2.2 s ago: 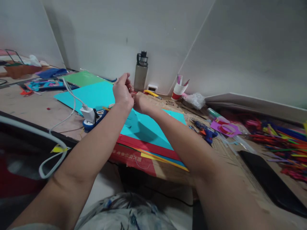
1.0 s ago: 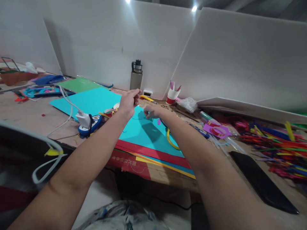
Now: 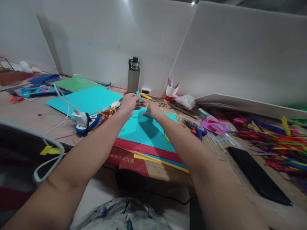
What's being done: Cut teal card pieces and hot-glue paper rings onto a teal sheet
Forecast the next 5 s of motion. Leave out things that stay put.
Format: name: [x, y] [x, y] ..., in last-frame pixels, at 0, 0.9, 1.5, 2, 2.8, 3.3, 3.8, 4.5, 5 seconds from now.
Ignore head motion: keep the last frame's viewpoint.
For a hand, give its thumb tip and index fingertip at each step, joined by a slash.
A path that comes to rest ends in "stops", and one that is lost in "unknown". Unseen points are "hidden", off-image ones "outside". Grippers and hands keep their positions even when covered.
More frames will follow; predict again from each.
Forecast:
small teal card strips: [139, 96] [146, 99] [160, 111] [156, 111] [158, 110] [160, 109] [161, 109] [160, 108] [159, 106]
left hand: [142, 97]/[140, 98] [147, 101]/[145, 103] [161, 114]/[158, 115] [162, 112]/[155, 114] [164, 110]/[159, 114] [160, 108]/[160, 111] [160, 109]/[163, 111] [164, 111]/[164, 113] [163, 109]/[160, 113]

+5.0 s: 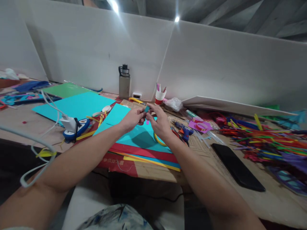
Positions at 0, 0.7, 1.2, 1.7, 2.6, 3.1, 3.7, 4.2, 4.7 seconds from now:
small teal card strips: [147, 110] [150, 115] [150, 115] [151, 112] [146, 108] [147, 108] [145, 109] stops
left hand: [150, 112]/[148, 116] [151, 112]/[152, 117] [149, 114]/[151, 116] [152, 115]/[152, 114] [148, 108]/[145, 109] [148, 108]/[145, 109] [145, 108]/[143, 109] [147, 109]/[144, 110] [148, 108]/[144, 110]
right hand: [148, 113]/[146, 104] [154, 110]/[154, 112] [152, 110]/[154, 113] [154, 108]/[155, 111] [147, 114]/[150, 117] [148, 114]/[151, 116] [144, 115]/[148, 109] [146, 115]/[146, 114] [148, 111]/[149, 115]

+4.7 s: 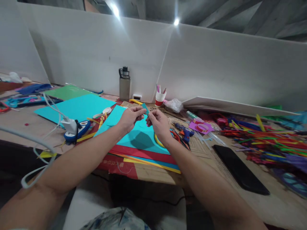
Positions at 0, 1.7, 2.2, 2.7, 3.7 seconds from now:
yellow-and-red-handled scissors: [157, 139] [164, 117] [158, 121] [151, 124] [152, 124]
small teal card strips: [145, 109] [143, 108] stops
left hand: [149, 110]/[144, 112] [143, 107]/[141, 108] [140, 105]/[139, 106] stops
right hand: [149, 112]/[150, 117] [161, 127]/[161, 114] unknown

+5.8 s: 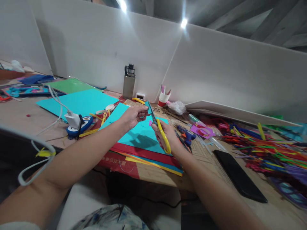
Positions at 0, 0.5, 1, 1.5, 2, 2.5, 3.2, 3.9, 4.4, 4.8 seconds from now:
yellow-and-red-handled scissors: [158, 125] [168, 118] [172, 115] [169, 116] [168, 118] [169, 117] [178, 116] [167, 114] stops
small teal card strips: [148, 108] [149, 108] [155, 113] [158, 116] [157, 115] [155, 118] [159, 118] [154, 119] [155, 116] [156, 115]
left hand: [148, 108]/[146, 108] [149, 107]/[148, 108] [157, 114]/[154, 115] [157, 117]/[158, 117] [159, 116]/[157, 117] [156, 113]/[153, 114] [159, 121]/[155, 120] [156, 118]/[156, 119] [157, 116]/[158, 117] [160, 117]/[159, 120]
right hand: [152, 124]/[152, 128] [158, 118]/[161, 116] [160, 117]/[166, 111] [157, 119]/[164, 113] [157, 120]/[163, 115] [157, 121]/[164, 114] [165, 117]/[173, 111] [156, 123]/[164, 110] [154, 123]/[165, 110] [153, 122]/[164, 110]

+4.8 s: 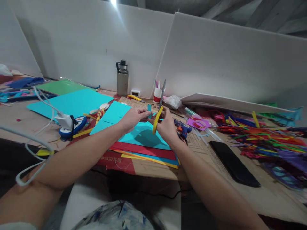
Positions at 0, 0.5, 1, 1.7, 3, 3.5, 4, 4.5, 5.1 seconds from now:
yellow-and-red-handled scissors: [160, 109] [166, 108] [159, 109] [158, 110] [167, 109] [165, 109] [156, 116] stops
small teal card strips: [149, 111] [148, 110] [149, 116] [150, 113] [152, 118] [151, 120] [139, 109] stops
left hand: [153, 112]/[153, 116] [152, 112]/[151, 116] [148, 113]/[150, 114] [154, 115]/[152, 119] [156, 120]/[155, 123] [156, 116]/[153, 118] [142, 106]/[142, 109] stops
right hand: [147, 118]/[157, 105] [153, 114]/[160, 105] [147, 120]/[157, 104] [146, 121]/[154, 110] [156, 111]/[161, 104] [155, 111]/[160, 104] [152, 118]/[151, 118] [151, 122]/[150, 121] [150, 122]/[151, 124]

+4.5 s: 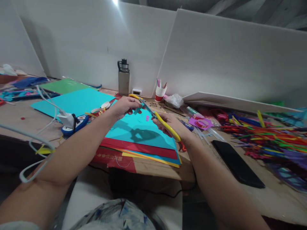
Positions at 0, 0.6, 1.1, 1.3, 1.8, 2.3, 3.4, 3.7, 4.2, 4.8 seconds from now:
yellow-and-red-handled scissors: [157, 116] [157, 116] [156, 116] [162, 111] [165, 108] [171, 107] [163, 112] [164, 113] [161, 113] [161, 118]
small teal card strips: [140, 109] [139, 108] [139, 109] [143, 114] [151, 117] [155, 113] [151, 108] [151, 109] [149, 108] [143, 108]
left hand: [142, 106]/[141, 108] [142, 106]/[140, 108] [142, 106]/[139, 109] [146, 111]/[145, 113] [154, 117]/[152, 120] [155, 113]/[153, 115] [154, 108]/[153, 109] [151, 105]/[153, 108] [150, 106]/[149, 108] [146, 107]/[145, 107]
right hand: [152, 120]/[151, 120] [152, 121]/[152, 122] [151, 119]/[152, 121] [154, 114]/[155, 110] [154, 114]/[160, 106] [158, 111]/[165, 105] [152, 116]/[158, 109] [152, 116]/[158, 110] [151, 114]/[155, 111] [156, 120]/[156, 121]

